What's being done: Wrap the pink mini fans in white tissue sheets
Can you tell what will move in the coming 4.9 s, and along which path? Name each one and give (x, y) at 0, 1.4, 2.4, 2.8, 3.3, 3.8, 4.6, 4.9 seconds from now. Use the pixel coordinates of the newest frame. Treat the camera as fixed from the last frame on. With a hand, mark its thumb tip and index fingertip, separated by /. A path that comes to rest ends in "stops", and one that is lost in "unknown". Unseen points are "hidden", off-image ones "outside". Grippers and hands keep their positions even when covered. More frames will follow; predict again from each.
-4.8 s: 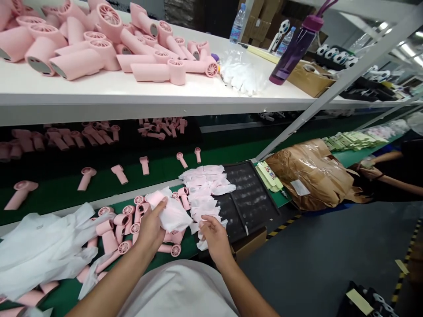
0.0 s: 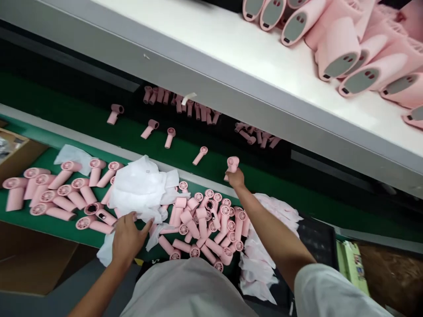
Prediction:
white tissue sheet: hidden outside (292, 313) outside (288, 283) (284, 276) (275, 253) (279, 245)
left hand: (151, 219)/(137, 212) (251, 269)/(237, 255) (307, 312)/(287, 282) outside/(289, 304) (292, 294)/(276, 301) (275, 275)/(270, 287) (271, 270)/(273, 264) (292, 287)/(291, 281)

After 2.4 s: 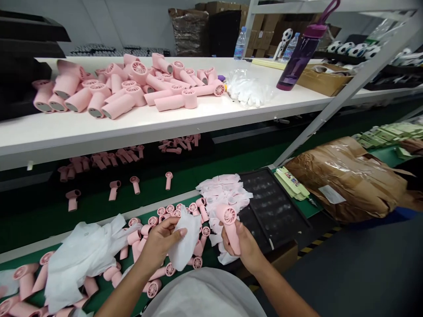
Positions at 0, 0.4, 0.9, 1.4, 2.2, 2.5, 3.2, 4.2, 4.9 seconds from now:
pink mini fan: (229, 225) (213, 222) (212, 219) (205, 247) (203, 233) (216, 224) (209, 235) (199, 218) (226, 249)
white tissue sheet: (184, 238) (188, 252) (192, 224) (189, 222) (191, 213) (188, 206) (200, 200) (200, 215) (223, 250)
left hand: (186, 229)/(184, 223) (188, 246)/(191, 235) (193, 228)/(190, 242) (184, 227)/(176, 235) (191, 226)/(194, 221) (205, 225)/(209, 223) (209, 207)/(207, 203) (201, 212)/(200, 209) (224, 254)/(222, 255)
right hand: (234, 225)/(222, 233) (201, 236)/(206, 230) (198, 222)/(203, 218) (207, 254)/(205, 242) (210, 235)/(211, 234) (210, 224)/(212, 209) (206, 237)/(222, 216) (206, 240)/(202, 235) (235, 224)/(233, 222)

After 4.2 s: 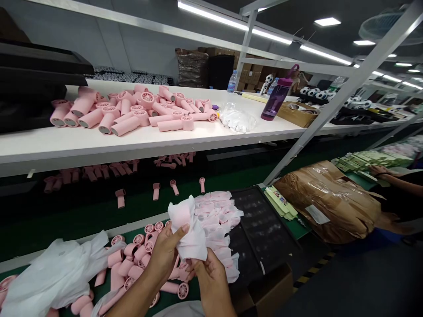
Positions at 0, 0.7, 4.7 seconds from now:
pink mini fan: (187, 231) (210, 268) hidden
white tissue sheet: (188, 229) (210, 268) hidden
left hand: (189, 225)/(189, 223) (211, 272)/(208, 274) unknown
right hand: (192, 254)/(189, 251) (222, 240)/(221, 239) unknown

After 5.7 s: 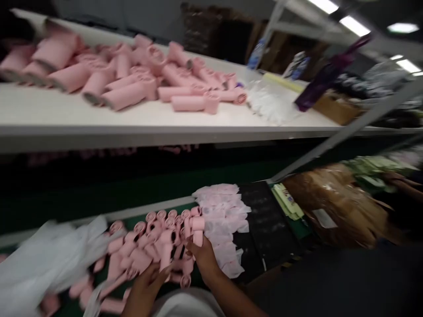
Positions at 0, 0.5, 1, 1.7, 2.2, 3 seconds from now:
bunch of pink mini fans: (165, 249) (126, 268) hidden hidden hidden hidden
bunch of pink mini fans: (195, 231) (175, 234) hidden hidden hidden hidden
pink mini fan: hidden hidden (180, 246) (164, 248) (169, 292) (168, 265)
white tissue sheet: hidden hidden (59, 256) (117, 265) (132, 265) (134, 264)
left hand: (170, 271)/(167, 278) (126, 276)/(133, 270) (92, 257)/(94, 250) (101, 251)/(115, 244) (135, 254)/(138, 247) (145, 255)/(152, 244)
right hand: (183, 243)/(186, 243) (174, 242)/(172, 241) (180, 250)/(180, 242) (133, 283)/(145, 272) (171, 299)/(171, 292) (166, 283)/(171, 262)

